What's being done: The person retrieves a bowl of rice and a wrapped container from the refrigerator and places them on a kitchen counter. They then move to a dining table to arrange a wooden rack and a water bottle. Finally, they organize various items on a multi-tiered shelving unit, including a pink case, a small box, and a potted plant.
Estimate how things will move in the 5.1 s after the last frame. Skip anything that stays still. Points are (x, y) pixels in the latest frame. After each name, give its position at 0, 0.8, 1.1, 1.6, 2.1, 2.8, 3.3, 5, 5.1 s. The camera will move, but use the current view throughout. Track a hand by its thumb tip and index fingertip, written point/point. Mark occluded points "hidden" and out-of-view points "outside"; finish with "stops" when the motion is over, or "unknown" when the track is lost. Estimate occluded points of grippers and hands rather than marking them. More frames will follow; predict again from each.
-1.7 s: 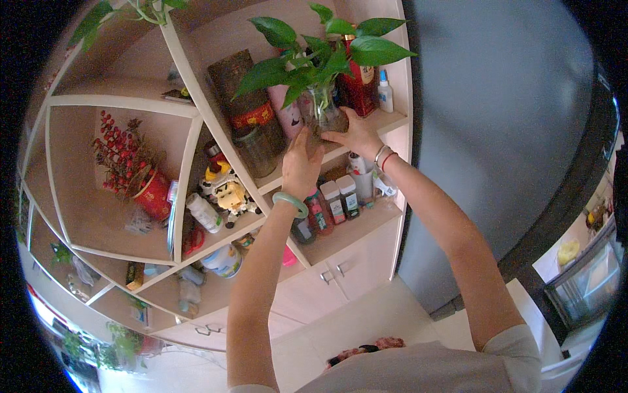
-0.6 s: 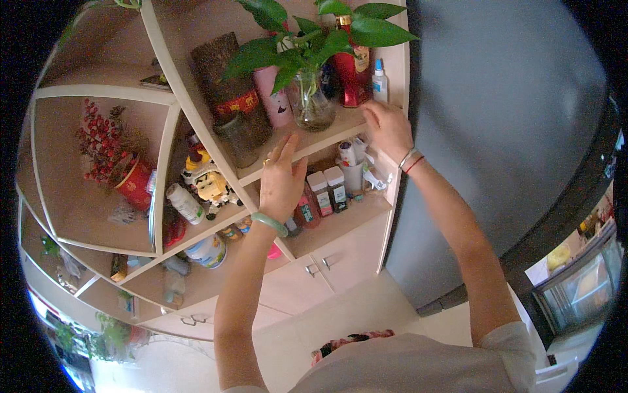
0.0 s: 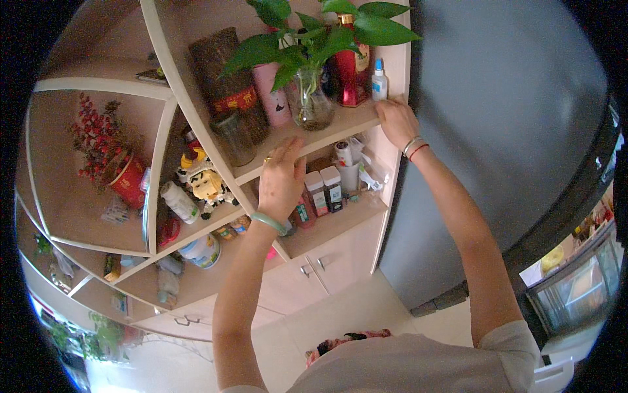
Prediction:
clear jar with metal lid: (234, 139) (234, 139) (234, 139) (234, 139) (234, 139) (234, 139) (234, 139) (357, 97) (357, 97)
left hand: (300, 161)/(299, 140) (337, 151)/(334, 132) (366, 113)/(354, 98) (357, 126)/(348, 106) (339, 149)/(330, 124) (296, 177)/(290, 151) (270, 174)/(265, 151) (305, 163)/(297, 143) (305, 163)/(297, 142)
right hand: (380, 110)/(382, 110) (350, 96)/(363, 93) (349, 97)/(359, 94) (336, 99)/(364, 87) (337, 97)/(358, 94) (339, 97)/(359, 91) (300, 140)/(299, 131) (352, 109)/(368, 99) (352, 106)/(368, 97)

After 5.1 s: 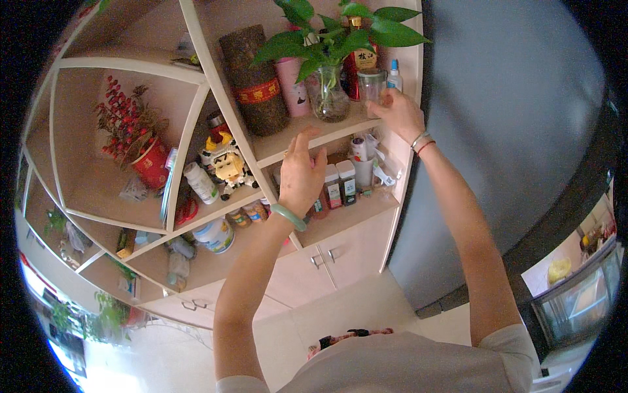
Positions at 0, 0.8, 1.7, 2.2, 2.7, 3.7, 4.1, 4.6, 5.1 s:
clear jar with metal lid: (372, 93) (291, 118) (258, 124) stops
left hand: (322, 151)/(316, 131) (281, 158)/(277, 140) (264, 166)/(260, 149) (269, 168)/(265, 152) (274, 166)/(272, 150) (302, 164)/(300, 147) (299, 164)/(297, 147) stops
right hand: (367, 102)/(382, 95) (289, 136)/(305, 117) (258, 143)/(281, 125) (260, 146)/(278, 128) (272, 140)/(283, 123) (397, 96)/(392, 93) (389, 90)/(390, 94) (391, 87)/(391, 90) (391, 99)/(388, 93)

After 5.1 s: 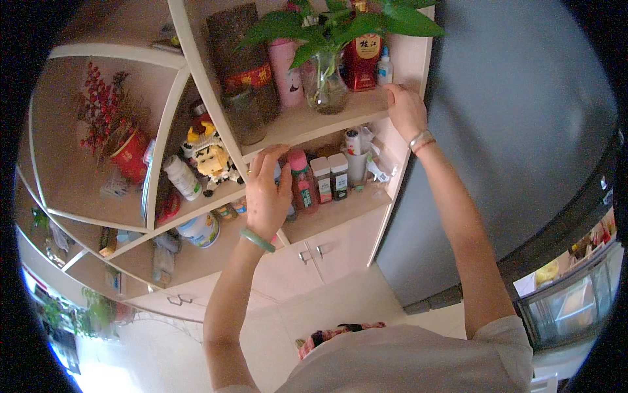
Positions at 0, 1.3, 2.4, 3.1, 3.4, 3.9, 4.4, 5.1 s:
left hand: (286, 166)/(284, 147) (195, 269)/(213, 232) (97, 306)/(98, 273) (103, 342)/(96, 311) (132, 362)/(125, 335) (130, 367)/(128, 348) (116, 372)/(112, 357) (126, 344)/(127, 332)
right hand: (389, 93)/(385, 86) (336, 200)/(294, 191) (153, 245)/(124, 223) (150, 275)/(121, 261) (164, 300)/(142, 295) (145, 326)/(134, 329) (125, 338)/(118, 345) (141, 312)/(134, 314)

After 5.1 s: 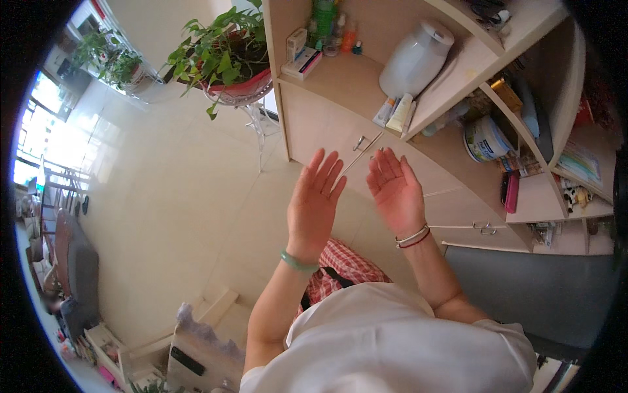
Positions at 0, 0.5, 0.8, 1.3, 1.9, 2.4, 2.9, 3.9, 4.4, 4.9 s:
left hand: (306, 171)/(324, 151) (310, 127)/(329, 116) (251, 131)/(271, 113) (110, 187)/(116, 162) (74, 190)/(76, 173) (62, 174)/(63, 162) (50, 164)/(52, 155) (42, 151)/(43, 146) (41, 141)/(43, 136) (42, 128)/(44, 123)
right hand: (406, 158)/(389, 149) (391, 124)/(378, 116) (327, 110)/(310, 109) (154, 116)/(138, 130) (95, 126)/(87, 140) (77, 127)/(72, 138) (63, 127)/(60, 136) (50, 127)/(48, 133) (49, 121)/(47, 125) (48, 113)/(47, 116)

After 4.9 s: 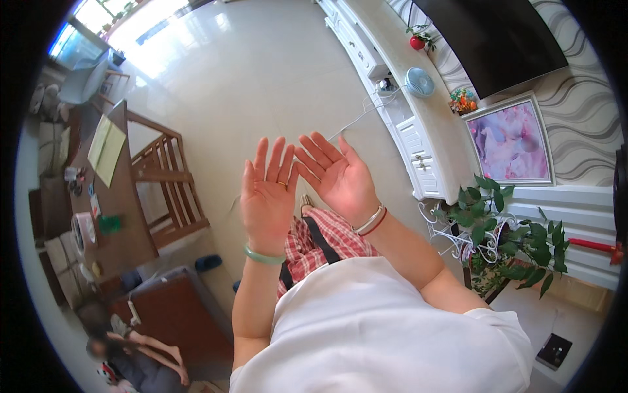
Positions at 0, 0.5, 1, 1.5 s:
left hand: (249, 162)/(266, 138) (319, 53)/(336, 57) (367, 71)/(376, 82) (358, 94)/(362, 102)
right hand: (342, 138)/(314, 134) (376, 84)/(362, 73) (398, 100)/(390, 90) (378, 113)/(373, 107)

